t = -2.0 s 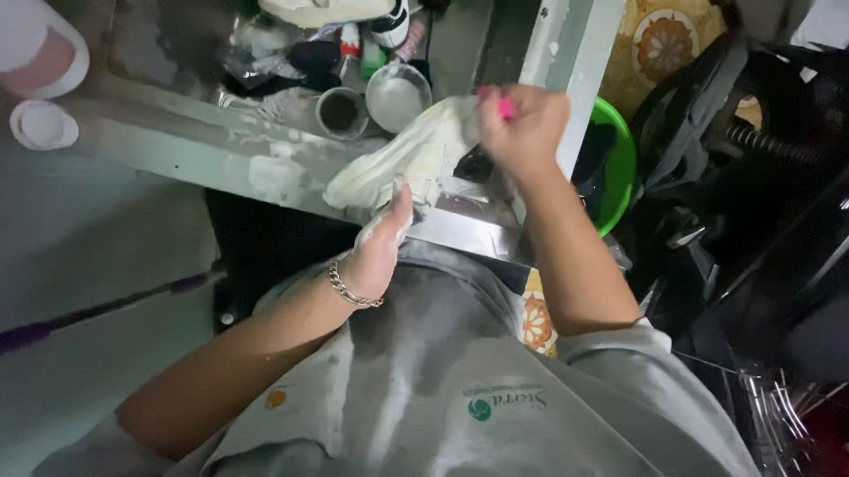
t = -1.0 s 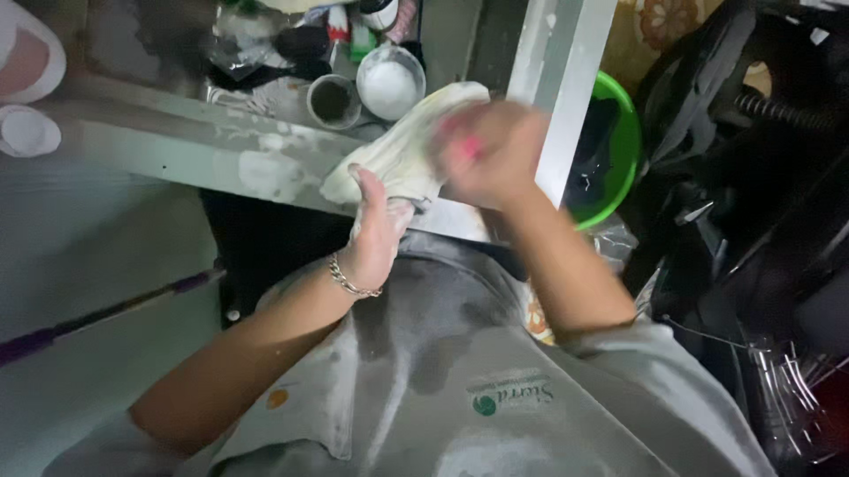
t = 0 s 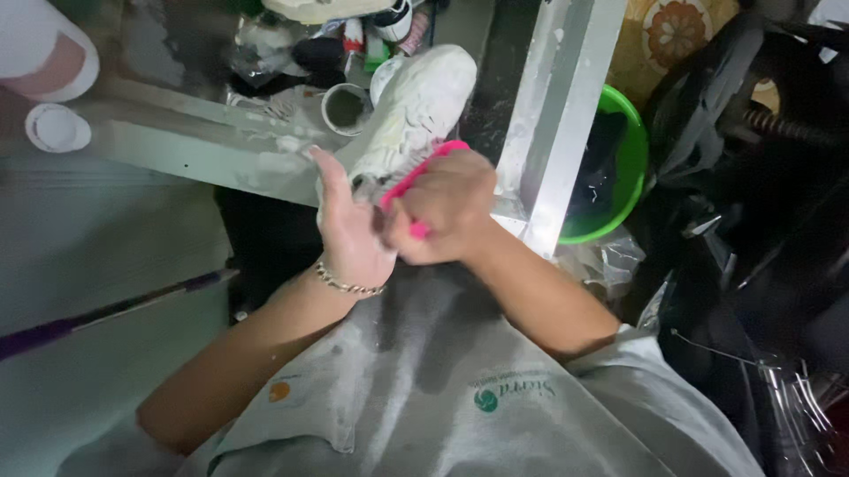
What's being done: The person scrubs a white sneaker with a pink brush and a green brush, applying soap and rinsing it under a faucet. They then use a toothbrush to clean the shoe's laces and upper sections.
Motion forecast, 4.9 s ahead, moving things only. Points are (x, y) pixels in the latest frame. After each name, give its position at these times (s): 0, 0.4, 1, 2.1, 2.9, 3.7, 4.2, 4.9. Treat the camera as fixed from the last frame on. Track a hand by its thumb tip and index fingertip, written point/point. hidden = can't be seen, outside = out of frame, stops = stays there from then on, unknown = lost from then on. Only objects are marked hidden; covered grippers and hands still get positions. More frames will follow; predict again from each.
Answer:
white sneaker with green and yellow sole: (409, 119) (405, 137) (394, 141) (309, 105) (330, 172) (345, 185) (356, 181) (332, 137)
pink scrub brush: (418, 175) (451, 136) (449, 118) (465, 30) (472, 7) stops
green scrub brush: hidden hidden hidden hidden outside outside outside (431, 49)
white sneaker with green and yellow sole: (325, 8) (325, 8) (325, 8) (325, 8) (325, 8) outside outside outside
left hand: (304, 146)/(394, 156) (304, 172)/(396, 154) (288, 153)/(385, 132) (274, 149)/(283, 164) (327, 252)/(319, 237) (337, 284)/(342, 254) (342, 275)/(347, 243) (314, 159)/(339, 152)
right hand: (399, 194)/(429, 216) (434, 145)/(457, 172) (427, 128)/(455, 150) (467, 53)/(472, 51) (362, 28)/(360, 36) (371, 47)/outside outside (417, 49)/(449, 25)

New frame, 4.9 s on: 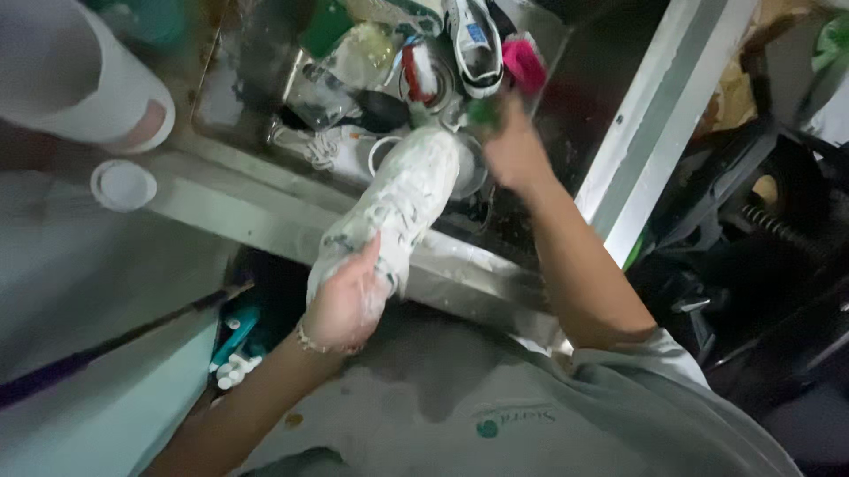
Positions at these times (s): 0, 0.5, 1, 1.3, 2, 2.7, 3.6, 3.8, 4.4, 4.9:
white sneaker with green and yellow sole: (393, 209) (397, 212) (444, 231) (436, 221) (425, 219) (454, 225) (454, 233) (476, 248) (488, 248) (484, 237)
green scrub brush: (486, 113) (485, 159) (485, 232) (468, 247) (452, 243) (502, 222) (479, 228) (500, 227) (514, 240) (480, 270)
left hand: (375, 234)/(394, 219) (376, 213)/(391, 197) (418, 240)/(431, 231) (414, 238)/(431, 224) (384, 230)/(406, 214) (418, 238)/(449, 218) (379, 224)/(467, 212) (377, 228)/(491, 223) (392, 230)/(494, 221) (378, 233)/(470, 224)
right hand: (477, 118)/(509, 96) (462, 167)/(467, 169) (524, 211)/(525, 223) (506, 226)/(506, 238) (481, 213)/(482, 232) (528, 208)/(523, 228) (515, 211)/(516, 232) (520, 216)/(519, 236) (537, 232)/(528, 251) (501, 257)/(498, 276)

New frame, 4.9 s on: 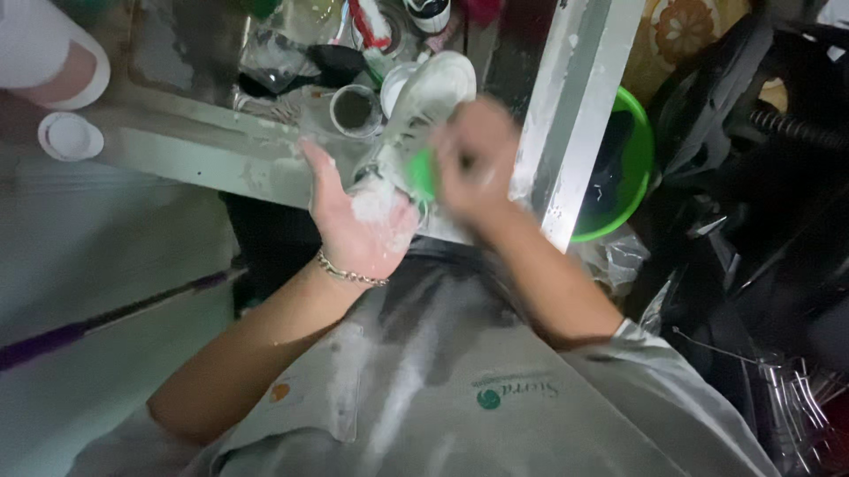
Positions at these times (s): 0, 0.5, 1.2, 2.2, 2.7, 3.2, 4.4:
white sneaker with green and yellow sole: (414, 130) (420, 127) (434, 145) (416, 150) (419, 174) (432, 172) outside
green scrub brush: (423, 172) (407, 191) (483, 125) (434, 163) (461, 139) (475, 139) (478, 30)
left hand: (302, 136)/(399, 120) (335, 151)/(425, 133) (342, 153)/(429, 142) (394, 180)/(416, 180) (467, 254)/(442, 233) (476, 246)/(452, 217) outside
right hand: (427, 140)/(438, 171) (436, 122)/(452, 154) (500, 98)/(486, 127) (486, 105)/(491, 141) (487, 102)/(492, 133) (467, 114)/(480, 142) (427, 10)/outside

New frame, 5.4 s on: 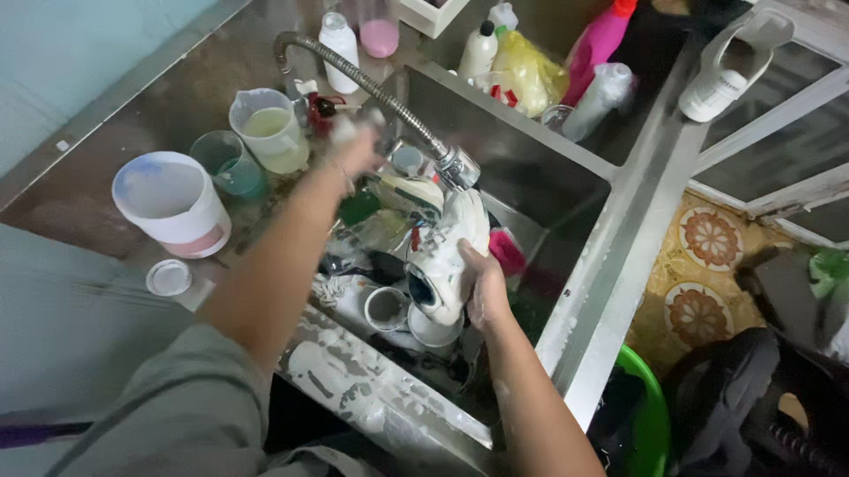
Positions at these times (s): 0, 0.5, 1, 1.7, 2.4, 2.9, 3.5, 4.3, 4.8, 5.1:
white sneaker with green and yellow sole: (444, 254) (455, 251) (457, 243) (465, 214) (482, 203) (483, 208) (491, 202) (482, 227) (486, 207) (513, 192)
red faucet handle: (322, 110) (325, 115) (325, 115) (325, 115) (325, 115) (325, 115) (325, 115) (325, 115) (337, 124) hidden
left hand: (380, 144)/(343, 119) (466, 233)/(461, 223) (452, 190)/(446, 185) (451, 188)/(457, 186) (444, 220)/(455, 199) (433, 220)/(441, 186) (462, 204)/(453, 220) (489, 192)/(466, 204) (327, 145)/(327, 137) unknown
right hand: (452, 231)/(456, 226) (481, 222)/(462, 233) (489, 208)/(470, 226) (499, 188)/(485, 195) (521, 181)/(503, 173) (496, 186)/(489, 173) (518, 180)/(508, 183) (493, 213)/(476, 229) (482, 217)/(514, 188) (504, 228)/(533, 186)

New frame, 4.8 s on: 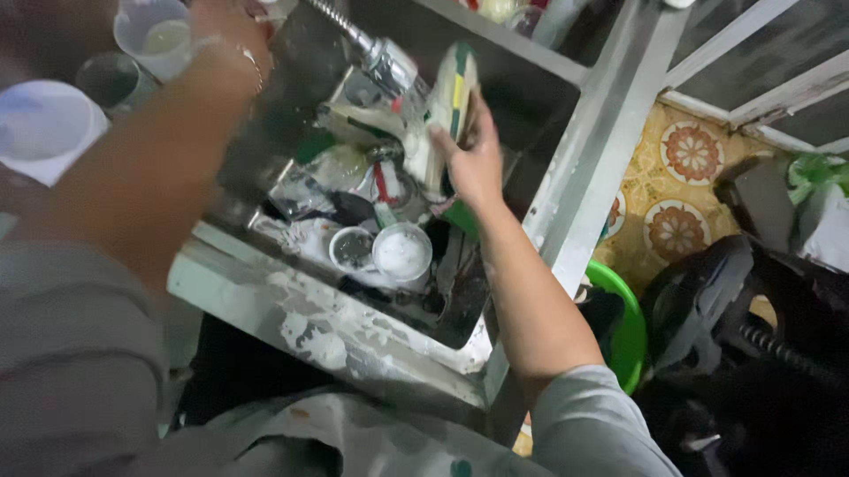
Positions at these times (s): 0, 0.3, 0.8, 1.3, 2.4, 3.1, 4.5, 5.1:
white sneaker with green and yellow sole: (443, 117) (470, 94) (422, 162) (407, 227) (328, 239) (346, 208) (345, 194) (379, 299)
pink toothbrush: hidden hidden hidden hidden hidden (274, 92) (329, 145) (422, 298)
right hand: (438, 128)/(474, 92) (464, 140)/(490, 83) (422, 211)/(441, 163) (407, 258)/(425, 193) (445, 238)/(454, 236) (310, 134)/(309, 116) (341, 192)/(348, 169) (434, 326)/(439, 321)

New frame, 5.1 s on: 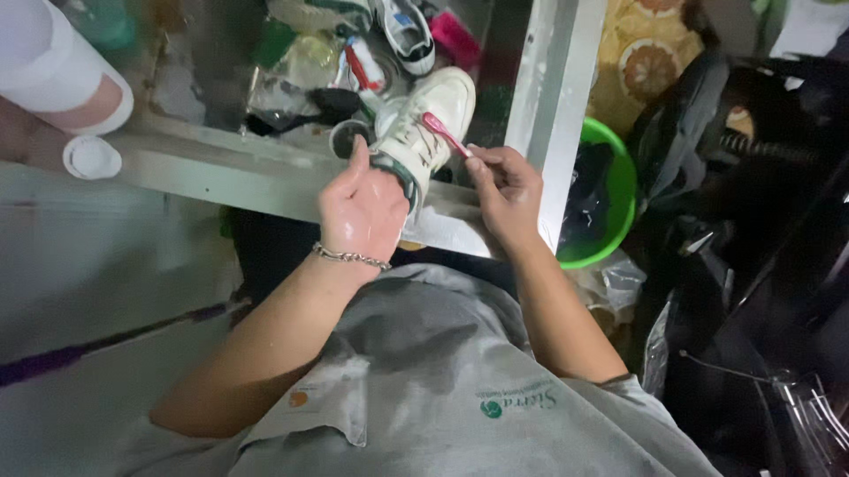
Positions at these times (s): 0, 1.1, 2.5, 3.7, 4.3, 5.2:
white sneaker with green and yellow sole: (422, 130) (423, 133) (411, 155) (411, 154) (416, 163) (426, 178)
pink toothbrush: (451, 139) (454, 128) (443, 143) (467, 122) (479, 130) (498, 143)
left hand: (357, 124)/(401, 129) (352, 149)/(360, 202) (344, 161)/(352, 207) (349, 170)/(347, 217) (389, 200)/(370, 233) (450, 243)/(408, 257)
right hand: (469, 162)/(472, 157) (477, 145)/(478, 155) (465, 155)/(471, 161) (482, 142)/(483, 153) (492, 152)/(491, 160) (506, 164)/(507, 175)

